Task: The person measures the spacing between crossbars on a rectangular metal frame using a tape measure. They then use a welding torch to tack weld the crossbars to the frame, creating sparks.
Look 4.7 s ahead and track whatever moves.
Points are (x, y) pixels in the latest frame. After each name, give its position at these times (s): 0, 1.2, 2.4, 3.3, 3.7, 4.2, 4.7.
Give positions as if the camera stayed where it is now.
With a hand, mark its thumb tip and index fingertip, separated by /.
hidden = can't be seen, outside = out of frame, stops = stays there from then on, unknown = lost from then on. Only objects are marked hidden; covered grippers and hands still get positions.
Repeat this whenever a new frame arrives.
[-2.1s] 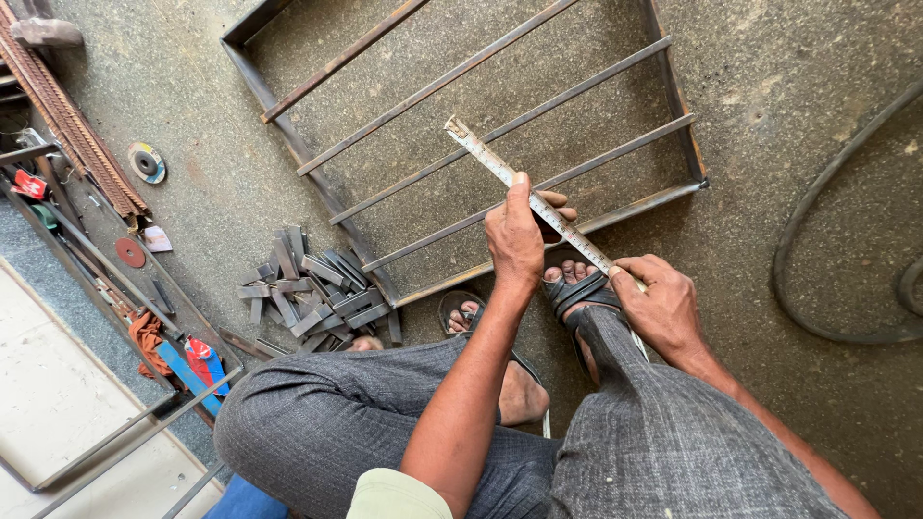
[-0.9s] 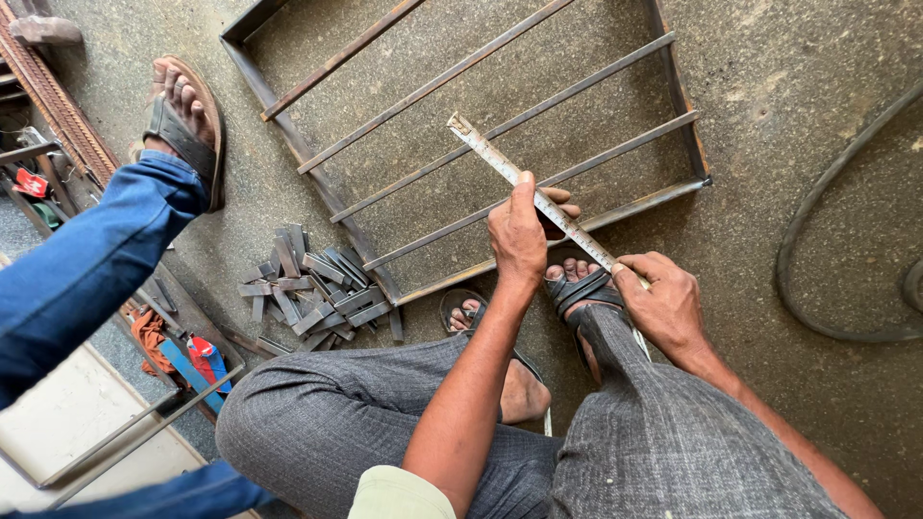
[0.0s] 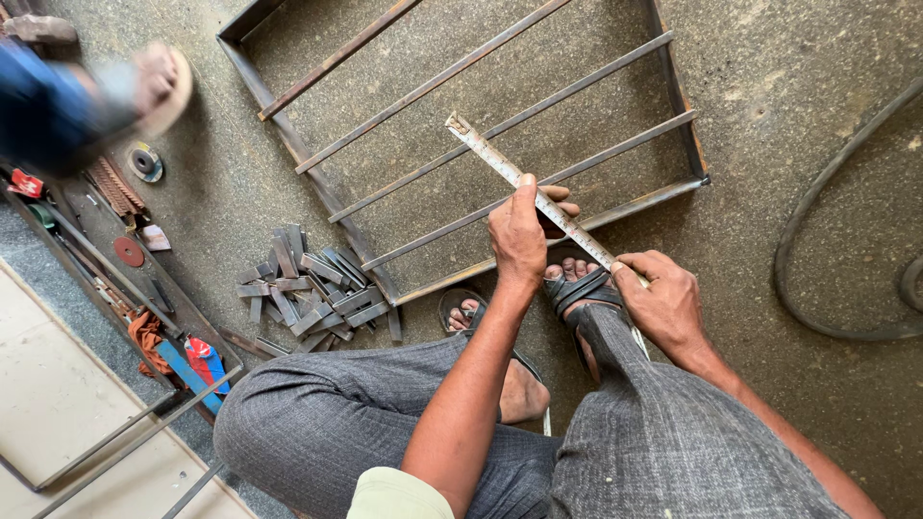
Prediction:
blue tape measure: (614, 268) (719, 305) (716, 297) stops
left hand: (524, 177)/(564, 193) (570, 191)/(553, 172) (564, 171)/(557, 165) (598, 153)/(592, 147) (594, 154)/(593, 146) (590, 157)/(591, 150) (589, 158)/(590, 153)
right hand: (620, 267)/(619, 264) (700, 300)/(714, 292) (703, 290)/(715, 283) stops

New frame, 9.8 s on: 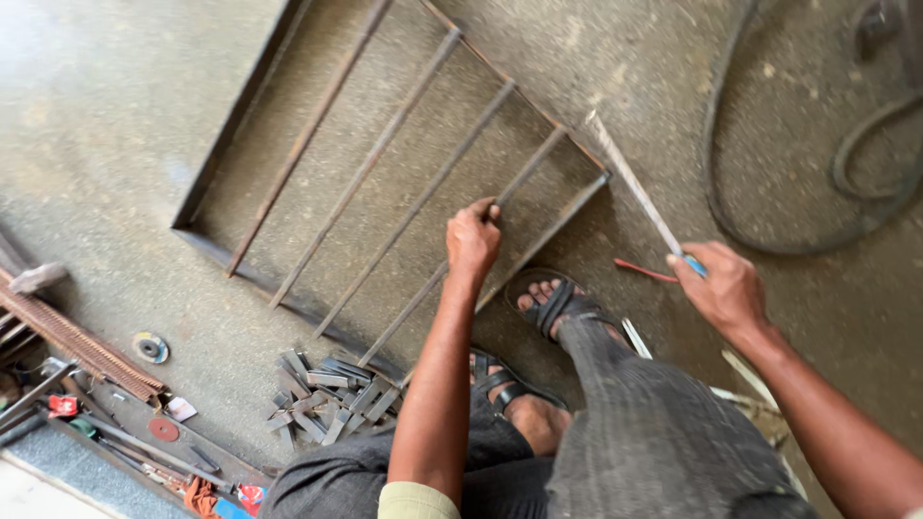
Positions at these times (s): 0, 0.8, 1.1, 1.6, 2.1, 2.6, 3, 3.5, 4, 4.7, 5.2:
blue tape measure: (691, 264) (628, 248) (629, 246) (630, 245) (630, 245) (628, 246) (629, 243) (631, 243) (613, 246) (613, 244) (624, 244)
grey metal crossbar: (365, 169) (365, 169) (365, 169) (365, 169) (365, 169) (365, 169) (365, 169) (365, 169) (365, 169) (365, 169) (355, 184)
left hand: (491, 206)/(490, 195) (422, 220)/(418, 191) (418, 219)/(417, 196) (418, 216)/(420, 201) (419, 215)/(419, 201) (417, 217)/(420, 203) (417, 216)/(421, 206) (420, 212)/(421, 201) (474, 181)/(460, 179) (385, 166)/(346, 157) (356, 185)/(348, 171)
right hand: (669, 260)/(677, 249) (613, 249)/(622, 237) (614, 250)/(625, 240) (613, 246)/(624, 239) (612, 246)/(624, 238) (611, 247)/(623, 238) (611, 245)/(622, 236) (614, 245)/(626, 236) (603, 248)/(611, 237) (597, 247)/(605, 233) (607, 248)/(616, 236)

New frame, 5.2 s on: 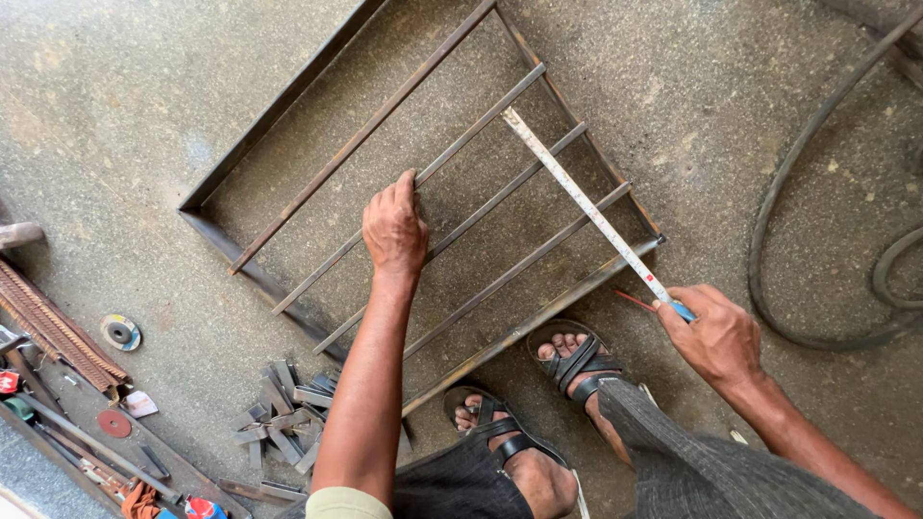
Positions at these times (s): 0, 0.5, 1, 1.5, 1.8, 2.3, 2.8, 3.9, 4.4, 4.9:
blue tape measure: (678, 308) (678, 310) (678, 307) (678, 306) (678, 305) (686, 281) (646, 256) (639, 244) stops
left hand: (412, 191)/(407, 175) (403, 193)/(411, 186) (404, 189)/(410, 185) (406, 189)/(411, 183) (408, 187)/(413, 180) (423, 184)/(405, 165) (384, 143)/(363, 118) (354, 137)/(355, 129) stops
right hand: (662, 309)/(668, 298) (661, 309)/(668, 298) (660, 306)/(668, 297) (661, 305)/(668, 295) (661, 303)/(668, 292) (665, 278)/(674, 264) (628, 256)/(635, 246) (621, 244)/(630, 236) (619, 240)/(629, 232) (618, 237)/(628, 228)

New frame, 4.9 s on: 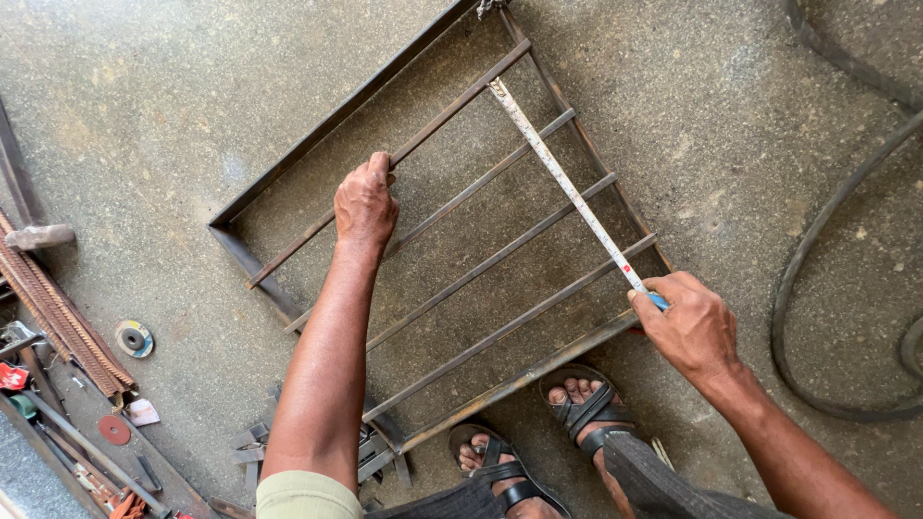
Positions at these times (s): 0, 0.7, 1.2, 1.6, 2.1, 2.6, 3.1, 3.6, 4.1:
blue tape measure: (655, 298) (647, 280) (612, 237) (610, 235) (609, 237) (635, 241) (706, 428) (715, 474) (723, 516)
rusty metal crossbar: (389, 164) (388, 168) (390, 164) (392, 163) (393, 162) (392, 159) (380, 163) (375, 135) (375, 135)
left hand: (383, 177)/(384, 170) (384, 178)/(386, 163) (380, 174)/(384, 172) (379, 173)/(384, 171) (380, 173)/(384, 173) (385, 171)/(387, 163) (398, 185)/(382, 144) (430, 315)/(424, 292) (454, 380)/(444, 366)
right hand: (636, 297)/(645, 288) (629, 277)/(641, 266) (592, 239)/(608, 230) (588, 237)/(605, 228) (587, 239)/(603, 230) (607, 241)/(617, 217) (685, 431)/(696, 408) (665, 493)/(668, 476) (718, 496)/(717, 480)

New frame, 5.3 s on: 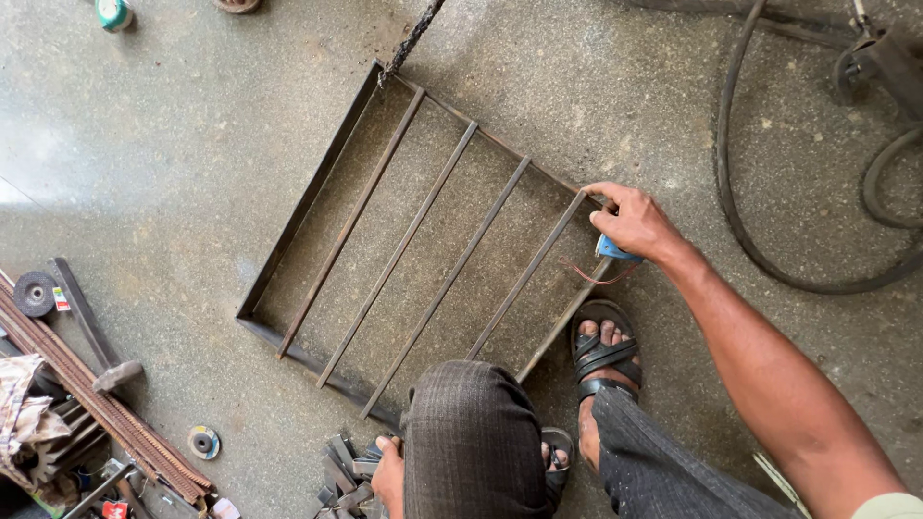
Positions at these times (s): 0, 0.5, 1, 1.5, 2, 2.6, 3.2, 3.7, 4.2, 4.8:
blue tape measure: (616, 248) (602, 238) (589, 229) (599, 259) (678, 258) (635, 307) (694, 345) (719, 336) stops
grey metal crossbar: (499, 316) (503, 288) (480, 298) (487, 328) (506, 313) stops
left hand: (381, 436)/(399, 441) (371, 441)/(401, 423) (375, 452)/(404, 440) (362, 457)/(401, 449) (360, 430)/(374, 444) (623, 298)/(602, 309) (665, 333)/(639, 339) (570, 210)/(555, 216) (529, 276)/(516, 264) (531, 278)/(516, 269)

